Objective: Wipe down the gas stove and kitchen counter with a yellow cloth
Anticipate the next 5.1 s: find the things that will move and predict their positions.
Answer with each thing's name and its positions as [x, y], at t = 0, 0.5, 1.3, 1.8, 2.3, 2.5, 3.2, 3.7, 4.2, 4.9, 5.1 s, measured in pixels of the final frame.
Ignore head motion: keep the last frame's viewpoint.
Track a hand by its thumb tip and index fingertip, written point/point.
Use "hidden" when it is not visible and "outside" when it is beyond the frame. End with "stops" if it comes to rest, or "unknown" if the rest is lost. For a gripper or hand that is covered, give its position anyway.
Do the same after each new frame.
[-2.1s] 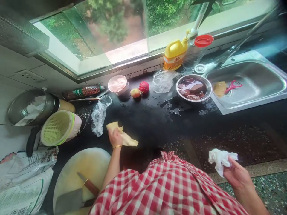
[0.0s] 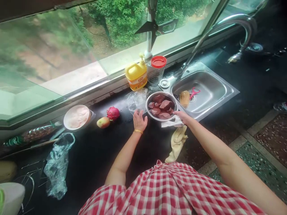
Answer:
yellow cloth: [177, 143] [177, 143] [177, 143] [179, 134] [150, 128] [151, 112] [168, 100] [215, 135] [168, 140] [216, 115] [228, 105]
white cloth: hidden [166, 129] [140, 127] [206, 142] [225, 173] [224, 173] [225, 195] [245, 206] [258, 203] [263, 156] [274, 159]
steel bowl of dark meat: hidden [160, 111] [132, 108] [131, 106] stops
small clear plastic bag: [137, 100] [132, 96] [125, 89] stops

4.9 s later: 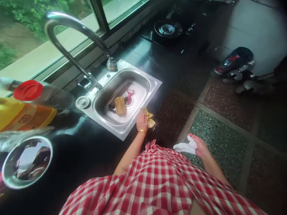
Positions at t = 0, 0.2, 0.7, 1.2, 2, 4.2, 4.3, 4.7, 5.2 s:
yellow cloth: [148, 119] [158, 103] [186, 80] [134, 93] [126, 114] [133, 114] [133, 115] [136, 117] [132, 117]
white cloth: [186, 147] [194, 145] [206, 110] [167, 67] [136, 68] [105, 73] [105, 71] [100, 73] [120, 59]
left hand: [145, 117]/[147, 114] [155, 101]/[156, 99] [181, 73]/[180, 74] [125, 87]/[128, 87] [119, 113]/[118, 113] [129, 116]/[131, 118] [129, 117]/[131, 118] [129, 118]/[131, 118] [127, 119]/[127, 118]
right hand: [190, 138]/[189, 135] [198, 136]/[196, 134] [210, 101]/[208, 101] [169, 62]/[168, 58] [129, 71]/[130, 67] [112, 74]/[111, 77] [110, 74]/[111, 76] [107, 78]/[101, 78] [118, 63]/[118, 59]

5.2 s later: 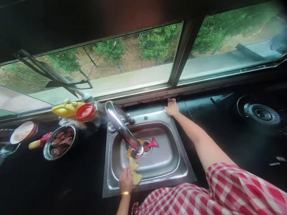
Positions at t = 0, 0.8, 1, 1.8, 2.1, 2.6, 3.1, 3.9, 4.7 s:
yellow cloth: [135, 172] [134, 174] [135, 175] [137, 172] [149, 163] [147, 160] stops
white cloth: [170, 104] [157, 118] [165, 116] [178, 122] [186, 145] outside [208, 194] [172, 165] [145, 147]
pink peeler: [152, 144] [152, 144] [152, 144] [152, 144] [152, 144] [156, 142] [152, 105] stops
left hand: [129, 170]/[130, 166] [127, 170]/[129, 166] [128, 170]/[129, 166] [132, 165]/[134, 163] [149, 154]/[149, 153] [156, 143]/[154, 141] unknown
right hand: [165, 107]/[169, 102] [150, 114]/[150, 109] [159, 110]/[162, 104] [174, 118]/[176, 112] [183, 145]/[182, 136] outside/[211, 210] [216, 192]/[214, 185] [175, 160]/[174, 155] [145, 146]/[146, 140]

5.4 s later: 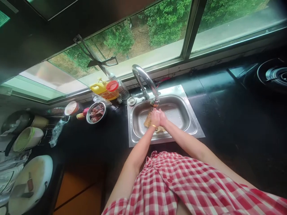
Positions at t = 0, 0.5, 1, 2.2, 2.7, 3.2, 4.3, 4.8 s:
yellow cloth: [160, 129] [160, 129] [160, 129] [160, 129] [160, 129] [160, 129] [160, 129] [161, 121]
white cloth: hidden hidden hidden [160, 103] [157, 102] [173, 69] [143, 71] [143, 71]
tan loofah sponge: [148, 121] [148, 121] [148, 121] [148, 121] [148, 121] [148, 121] [148, 120] [145, 116]

